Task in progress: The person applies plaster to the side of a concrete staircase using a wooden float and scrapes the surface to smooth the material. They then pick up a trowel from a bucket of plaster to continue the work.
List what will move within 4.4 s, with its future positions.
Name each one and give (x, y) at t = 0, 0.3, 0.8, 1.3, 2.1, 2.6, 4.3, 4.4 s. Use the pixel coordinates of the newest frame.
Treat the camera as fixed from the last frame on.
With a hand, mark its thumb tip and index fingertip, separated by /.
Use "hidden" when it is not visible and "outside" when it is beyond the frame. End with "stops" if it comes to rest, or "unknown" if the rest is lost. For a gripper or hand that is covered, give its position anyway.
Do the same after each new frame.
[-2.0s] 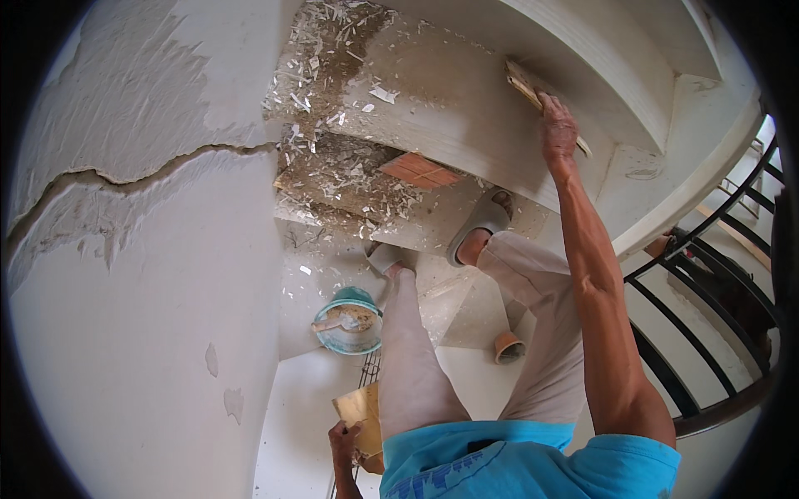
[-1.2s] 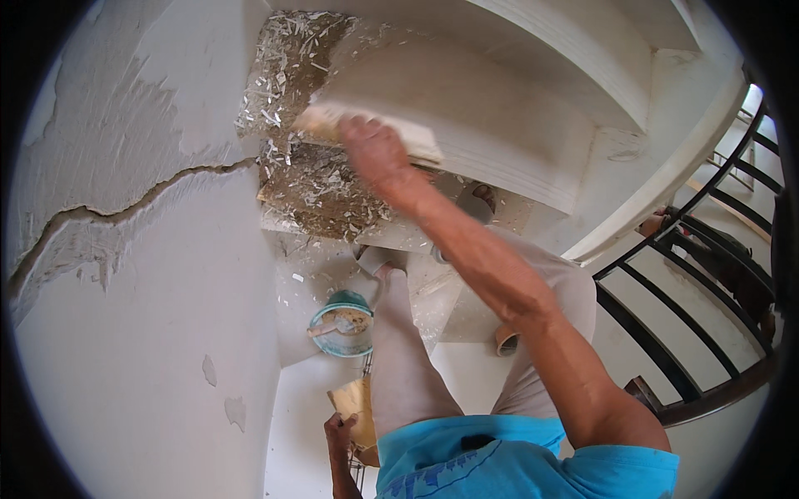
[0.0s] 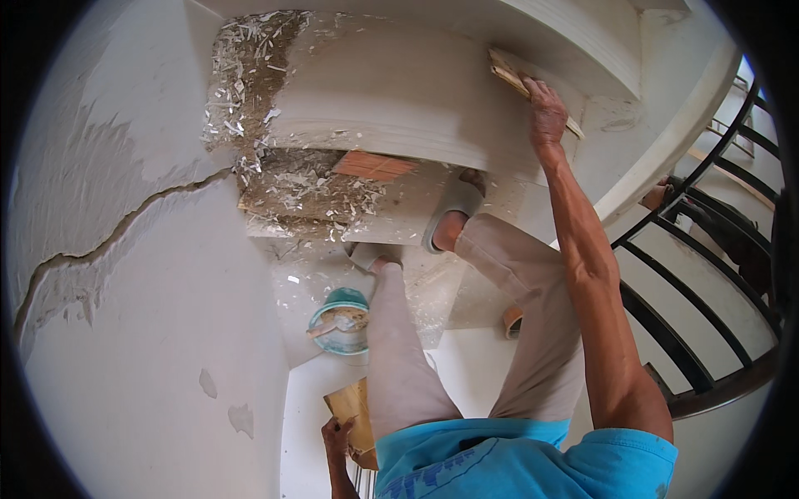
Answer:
light wooden board: (534, 94) (460, 74) (499, 65) (453, 78) (437, 46) (340, 67) (484, 124) (501, 130)
right hand: (532, 93)/(522, 77) (460, 75)/(441, 57) (499, 64)/(485, 50) (447, 70)/(430, 56) (434, 40)/(426, 35) (333, 61)/(329, 55) (514, 117)/(513, 111) (526, 118)/(525, 113)

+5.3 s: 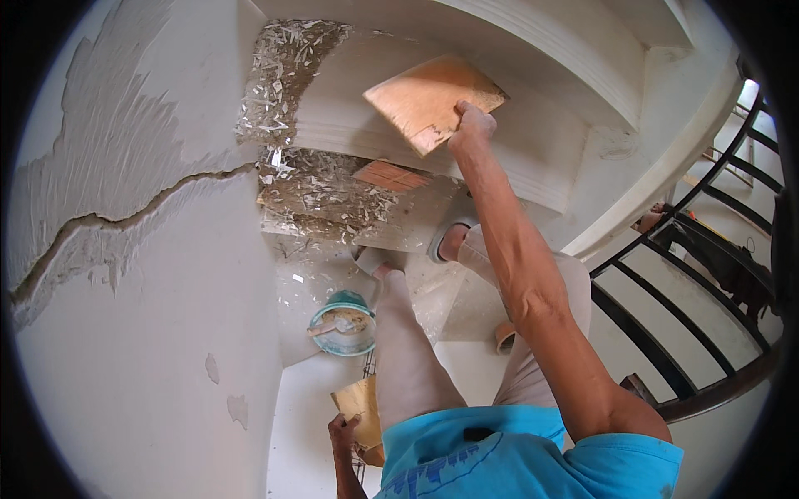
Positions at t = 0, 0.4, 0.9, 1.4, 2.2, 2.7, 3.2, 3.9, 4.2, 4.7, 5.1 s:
light wooden board: (433, 102) (375, 99) (370, 92) (416, 48) (379, 38) (344, 61) (389, 85) (399, 35) (363, 77) (377, 137) (455, 67)
yellowish wooden board: (358, 413) (357, 411) (359, 411) (367, 411) (371, 410) stops
left hand: (358, 417)/(355, 421) (355, 418)/(353, 421) (357, 418)/(357, 417) (365, 419)/(364, 417) (369, 419)/(367, 414) (377, 417)/(375, 412) stops
right hand: (452, 101)/(456, 100) (406, 93)/(413, 92) (400, 76)/(404, 74) (419, 53)/(418, 48) (379, 44)/(372, 36) (333, 58)/(330, 55) (375, 80)/(367, 70) (388, 32)/(378, 23) (355, 75)/(345, 68) (370, 132)/(356, 119) (452, 60)/(443, 52)

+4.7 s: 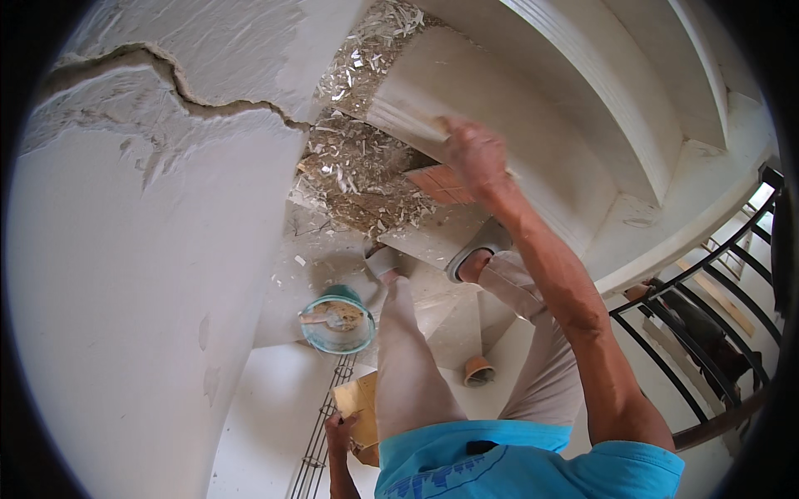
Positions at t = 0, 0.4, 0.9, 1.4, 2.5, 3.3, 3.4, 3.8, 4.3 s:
light wooden board: (462, 143) (538, 107) (501, 85) (480, 143) (462, 70) (421, 57) (418, 75) (485, 59) (490, 51)
right hand: (457, 136)/(448, 120) (538, 100)/(532, 90) (492, 77)/(488, 71) (481, 146)/(470, 127) (458, 61)/(447, 49) (410, 53)/(406, 52) (404, 74)/(399, 72) (481, 57)/(471, 42) (481, 45)/(474, 38)

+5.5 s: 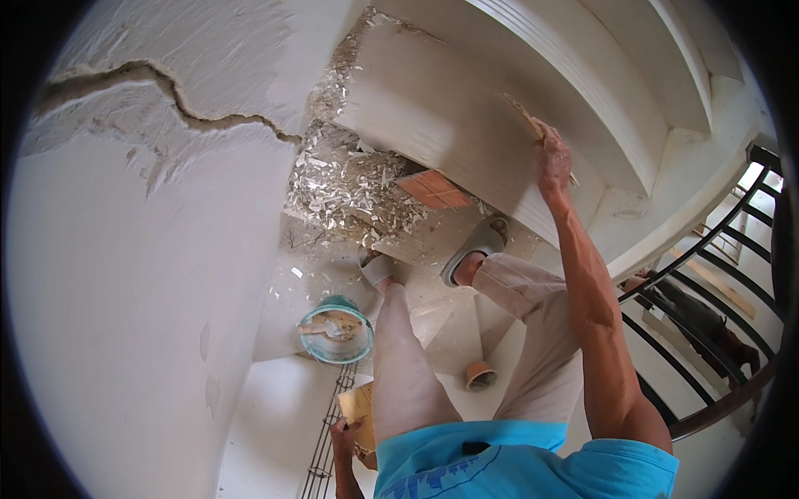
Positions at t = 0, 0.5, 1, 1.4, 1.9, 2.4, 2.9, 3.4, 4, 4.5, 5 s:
light wooden board: (542, 135) (514, 99) (475, 66) (443, 61) (438, 43) (412, 51) (379, 104) (413, 66) (357, 131) (389, 139) (387, 92)
right hand: (540, 139)/(535, 119) (509, 98)/(504, 85) (465, 60)/(460, 57) (435, 55)/(426, 47) (430, 38)/(424, 32) (401, 49)/(392, 43) (369, 116)/(356, 106) (399, 70)/(387, 61) (354, 150)/(330, 138) (387, 154)/(363, 141) (376, 107)/(356, 94)

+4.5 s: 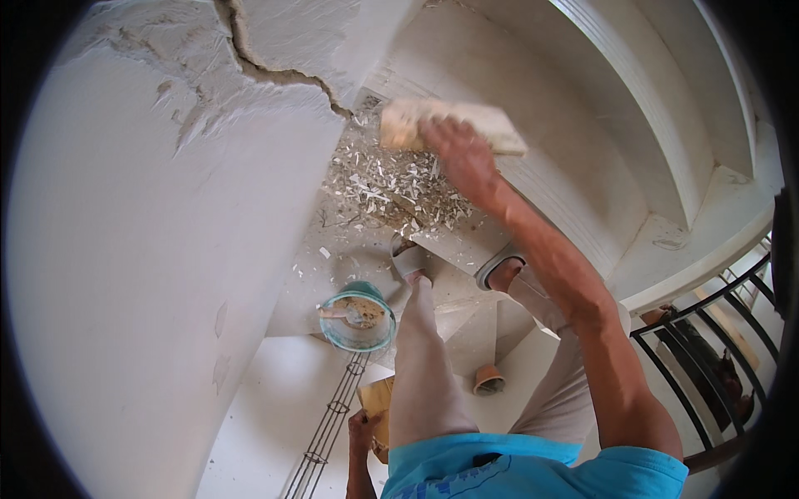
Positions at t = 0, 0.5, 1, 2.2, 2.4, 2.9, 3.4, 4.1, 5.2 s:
light wooden board: (451, 128) (456, 79) (562, 123) (526, 79) (527, 65) (502, 32) (485, 29) (480, 36) (525, 68)
right hand: (447, 144)/(423, 126) (442, 93)/(421, 76) (557, 124)/(550, 103) (526, 78)/(522, 73) (529, 64)/(523, 59) (503, 33)/(497, 27) (482, 28)/(476, 20) (477, 36)/(468, 26) (525, 67)/(520, 61)

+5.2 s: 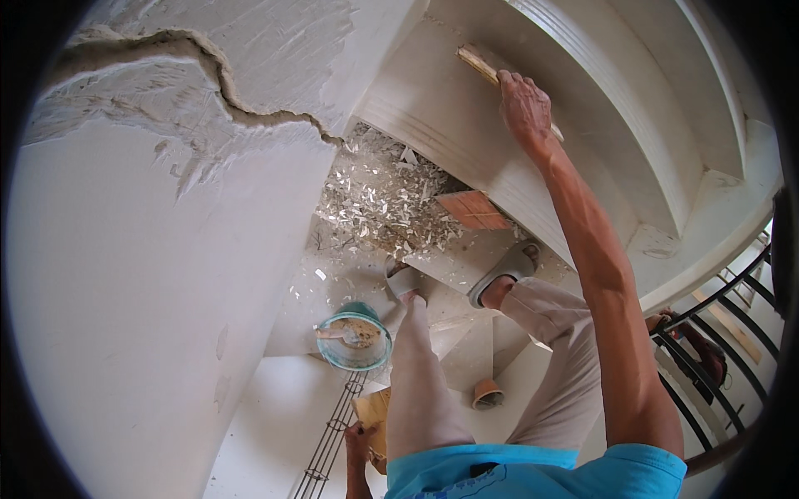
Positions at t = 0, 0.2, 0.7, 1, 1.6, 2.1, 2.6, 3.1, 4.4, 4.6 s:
light wooden board: (509, 90) (491, 80) (468, 61) (465, 50) (451, 165) (524, 98) (459, 184) (475, 233) (516, 198) (566, 166)
yellowish wooden board: (373, 423) (374, 423) (375, 422) (374, 421) (374, 421) (372, 422) (371, 419) (364, 422) (352, 424) (355, 425)
left hand: (376, 428)/(375, 423) (378, 430)/(376, 426) (379, 429)/(378, 426) (376, 429)/(375, 427) (376, 428)/(376, 422) (376, 430)/(375, 425) (371, 424)/(372, 421) (364, 428)/(364, 425) (346, 429)/(343, 427) (353, 432)/(349, 430)
right hand: (509, 89)/(505, 83) (490, 77)/(488, 72) (463, 56)/(459, 53) (460, 46)/(457, 43) (460, 166)/(442, 150) (524, 97)/(515, 86) (458, 196)/(449, 174) (479, 245)/(471, 228) (528, 201)/(520, 183) (566, 168)/(563, 152)

